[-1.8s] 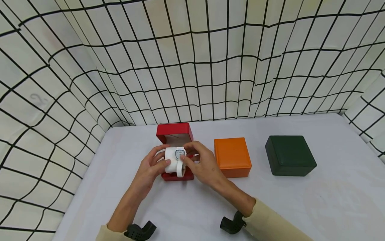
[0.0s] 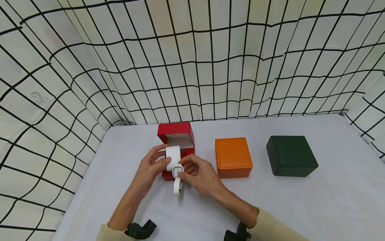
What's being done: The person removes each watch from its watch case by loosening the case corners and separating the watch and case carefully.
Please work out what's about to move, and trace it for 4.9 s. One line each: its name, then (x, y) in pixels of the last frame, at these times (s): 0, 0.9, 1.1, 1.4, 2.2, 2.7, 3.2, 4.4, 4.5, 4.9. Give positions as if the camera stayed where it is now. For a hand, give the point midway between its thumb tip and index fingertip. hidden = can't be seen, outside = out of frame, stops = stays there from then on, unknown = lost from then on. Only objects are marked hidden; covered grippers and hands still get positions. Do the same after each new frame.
white square-faced watch: (177, 178) (175, 187) (174, 188) (174, 190) (172, 199) (171, 203) stops
right hand: (171, 169) (169, 177) (168, 178) (168, 180) (166, 190) (165, 194) (166, 195) (166, 194) (166, 193) (169, 185)

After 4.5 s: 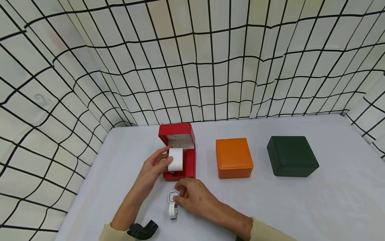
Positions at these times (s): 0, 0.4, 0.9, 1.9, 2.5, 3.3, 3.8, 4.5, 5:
right hand: (168, 194) (170, 186) (176, 170) (175, 163) stops

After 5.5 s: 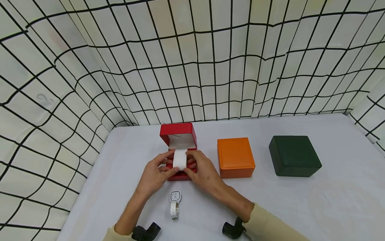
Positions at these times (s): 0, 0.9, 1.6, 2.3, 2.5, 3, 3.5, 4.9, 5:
left hand: (169, 159) (170, 160) (170, 161) (170, 161) (170, 160) (170, 160) (171, 160) (177, 154) (178, 154)
right hand: (178, 162) (178, 163) (178, 163) (177, 163) (177, 163) (178, 164) (177, 164) (186, 155) (187, 154)

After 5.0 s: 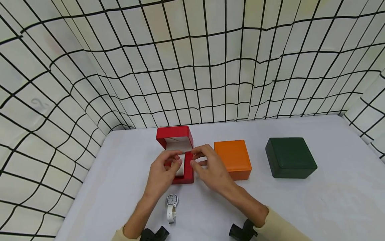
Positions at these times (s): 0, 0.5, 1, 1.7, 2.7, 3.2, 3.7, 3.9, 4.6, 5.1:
left hand: (175, 157) (181, 158) (188, 160) (198, 166) (207, 170) (208, 170) (209, 170) (210, 170) (212, 169) (212, 166)
right hand: (184, 157) (190, 153) (200, 152) (216, 150) (226, 152) (226, 151) (225, 155) stops

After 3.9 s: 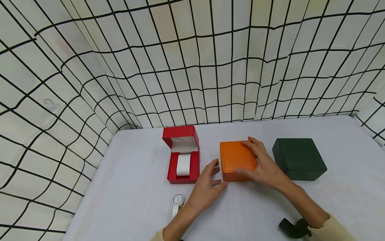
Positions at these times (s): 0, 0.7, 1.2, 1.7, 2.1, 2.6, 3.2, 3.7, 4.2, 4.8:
right hand: (231, 156) (231, 157) (231, 156) (231, 156) (232, 156) (232, 155) (232, 153) (231, 151) (231, 149) (231, 148)

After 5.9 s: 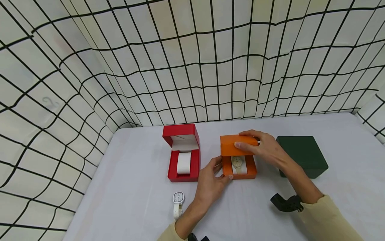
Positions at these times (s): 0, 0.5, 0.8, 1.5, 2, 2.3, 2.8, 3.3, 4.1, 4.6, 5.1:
right hand: (231, 139) (230, 137) (230, 136) (230, 134) (229, 131) (228, 133) (228, 137) (228, 135) (230, 126) stops

